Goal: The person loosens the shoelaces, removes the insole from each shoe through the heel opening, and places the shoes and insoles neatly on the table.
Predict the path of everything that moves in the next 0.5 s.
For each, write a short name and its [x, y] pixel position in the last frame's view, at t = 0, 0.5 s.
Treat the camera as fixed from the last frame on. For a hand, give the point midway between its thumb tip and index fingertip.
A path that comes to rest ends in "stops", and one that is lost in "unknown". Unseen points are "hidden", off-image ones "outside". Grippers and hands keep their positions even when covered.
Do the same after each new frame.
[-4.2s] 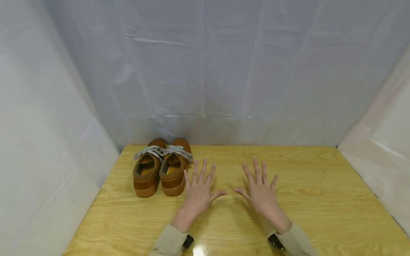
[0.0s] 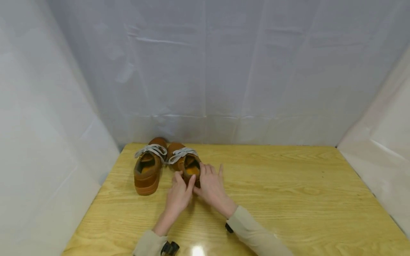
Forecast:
left hand: [184, 171] [173, 166]

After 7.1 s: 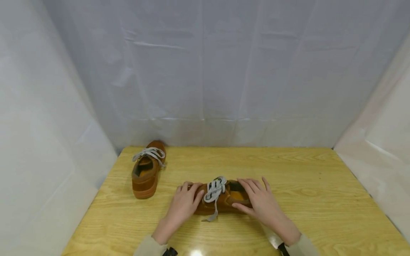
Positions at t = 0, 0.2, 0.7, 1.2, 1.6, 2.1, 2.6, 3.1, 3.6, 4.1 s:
brown shoe with grey laces: [220, 197] [220, 198] [222, 201] [223, 202] stops
left hand: [198, 186] [199, 188] [200, 191] [209, 189] [214, 196] stops
right hand: [229, 189] [230, 190] [231, 194] [230, 191] [226, 184] [224, 185] [227, 181] [234, 177] [248, 163] [241, 173]

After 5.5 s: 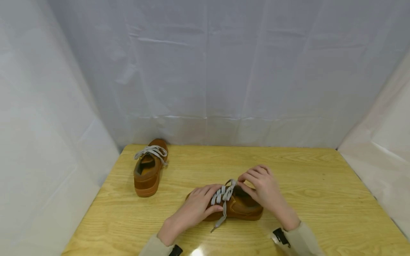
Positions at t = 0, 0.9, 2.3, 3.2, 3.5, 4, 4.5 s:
right hand: [231, 181] [243, 175] [245, 173] [235, 186] [230, 184] [235, 175] [242, 167]

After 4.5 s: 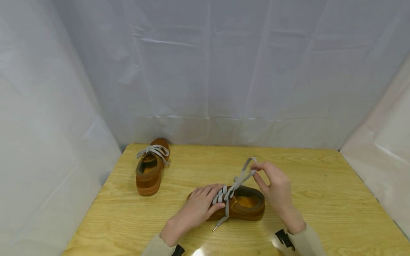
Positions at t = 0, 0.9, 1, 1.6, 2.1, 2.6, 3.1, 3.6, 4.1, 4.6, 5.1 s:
right hand: [243, 167] [225, 182] [223, 181] [218, 191] [227, 186] [224, 188] [227, 187] [227, 188] [227, 184] [228, 182] [227, 185]

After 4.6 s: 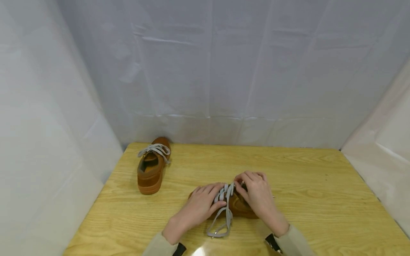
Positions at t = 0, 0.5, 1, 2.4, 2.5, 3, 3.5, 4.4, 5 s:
right hand: [229, 181] [228, 184] [230, 180] [231, 176] [229, 179] [238, 172] [232, 177] [241, 167] [228, 183]

